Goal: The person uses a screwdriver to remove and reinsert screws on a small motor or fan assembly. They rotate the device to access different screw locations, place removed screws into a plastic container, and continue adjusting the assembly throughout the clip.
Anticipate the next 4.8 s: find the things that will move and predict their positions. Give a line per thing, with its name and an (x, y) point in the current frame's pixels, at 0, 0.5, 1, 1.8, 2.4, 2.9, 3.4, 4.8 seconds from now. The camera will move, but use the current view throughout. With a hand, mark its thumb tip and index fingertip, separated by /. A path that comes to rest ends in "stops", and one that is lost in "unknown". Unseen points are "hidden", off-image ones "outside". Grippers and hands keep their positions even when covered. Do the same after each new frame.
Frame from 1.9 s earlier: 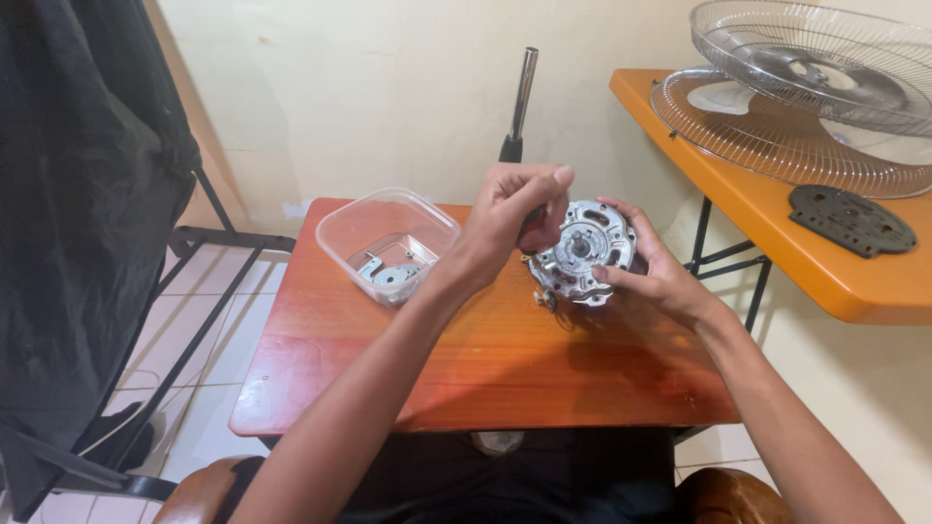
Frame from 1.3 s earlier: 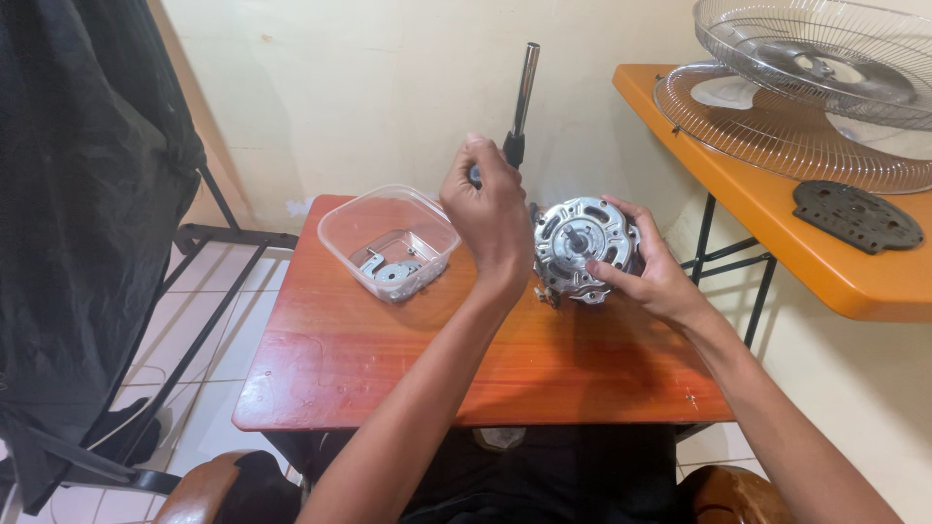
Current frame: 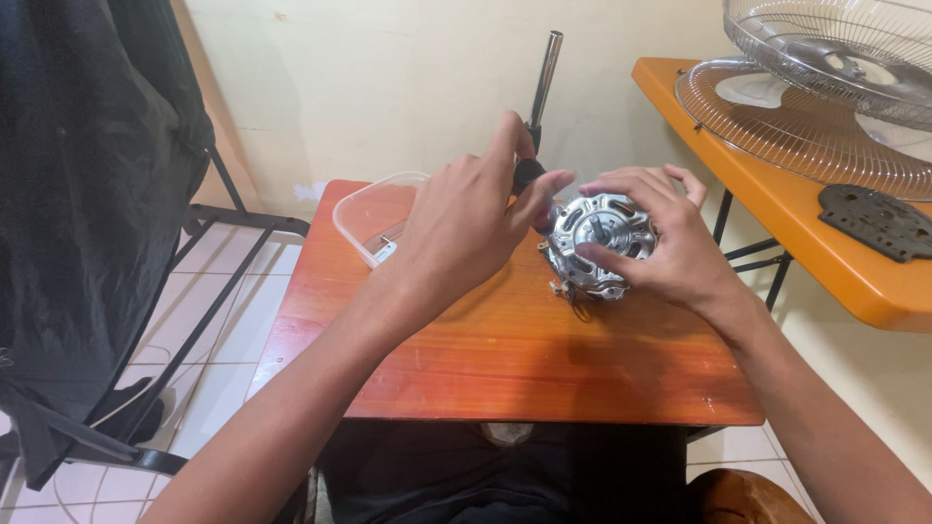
red and black screwdriver: (536, 196) (533, 175) (516, 186) (523, 195) (518, 201) (519, 201) (508, 203) (544, 205)
left hand: (563, 178)/(523, 160) (542, 181)/(532, 151) (540, 200)/(533, 166) (530, 215)/(548, 162) (523, 206)/(487, 181) (523, 205)/(497, 177) (530, 205)/(498, 179) (557, 229)/(551, 200)
right hand: (579, 258)/(587, 197) (539, 223)/(545, 184) (528, 229)/(528, 187) (525, 232)/(527, 159) (518, 258)/(521, 181) (531, 247)/(533, 177) (520, 249)/(516, 187) (539, 232)/(574, 182)

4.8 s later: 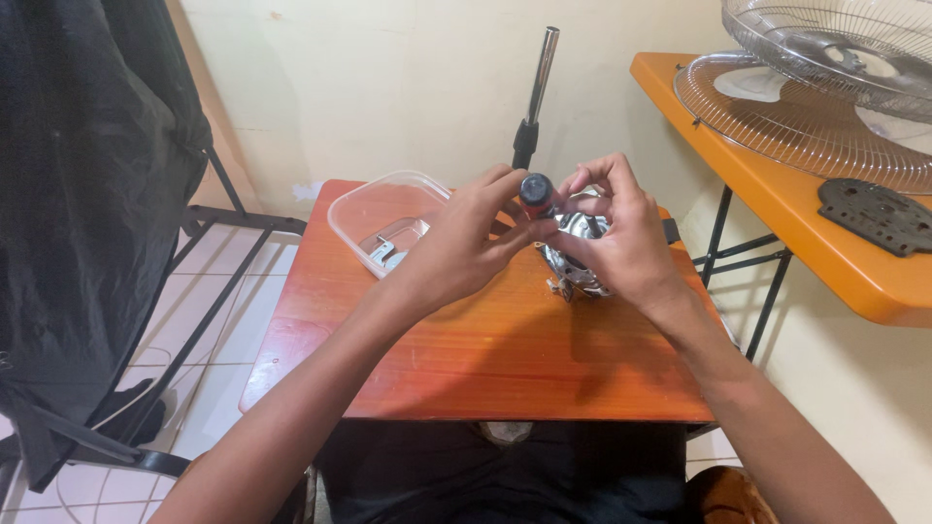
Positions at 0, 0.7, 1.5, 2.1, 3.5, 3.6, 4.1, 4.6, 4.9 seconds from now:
red and black screwdriver: (540, 202) (552, 211) (517, 326) stops
metal fan motor: (584, 243) (607, 235) (650, 226) (650, 234) (647, 234) (646, 234) (647, 234) (653, 245) (653, 244)
left hand: (554, 227)/(548, 198) (564, 235)/(549, 210) (554, 258)/(569, 241) (592, 229)/(594, 214) (556, 238)/(581, 219) (569, 241)/(589, 214) (576, 242)/(594, 221) (579, 242)/(597, 218) (585, 241)/(603, 216)
right hand: (535, 229)/(571, 178) (573, 275)/(624, 191) (632, 246)/(676, 196) (626, 256)/(673, 211) (625, 252)/(674, 210) (624, 253)/(672, 208) (623, 252)/(674, 206) (614, 272)/(629, 226) (616, 269)/(621, 227)

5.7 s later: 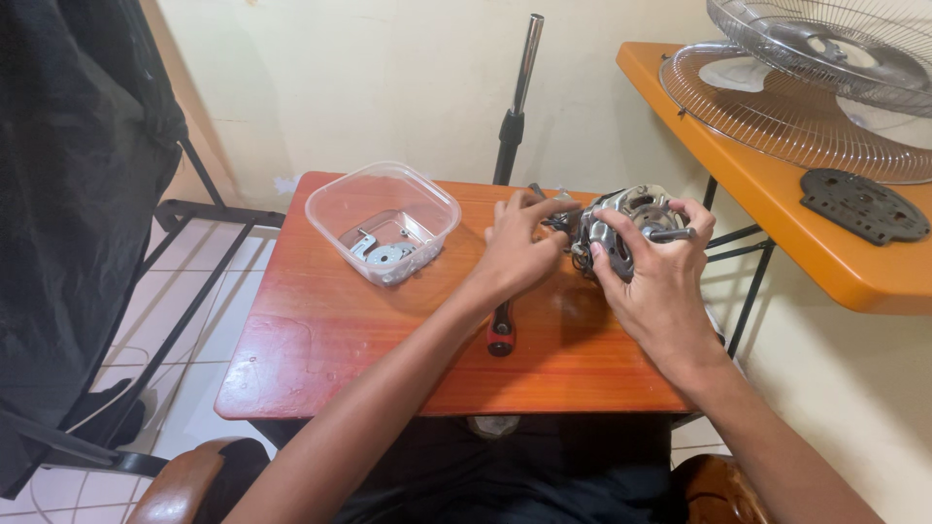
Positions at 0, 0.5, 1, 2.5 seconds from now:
right hand: (597, 255)/(599, 217) (598, 257)/(602, 217) (597, 260)/(599, 219) (599, 271)/(634, 211)

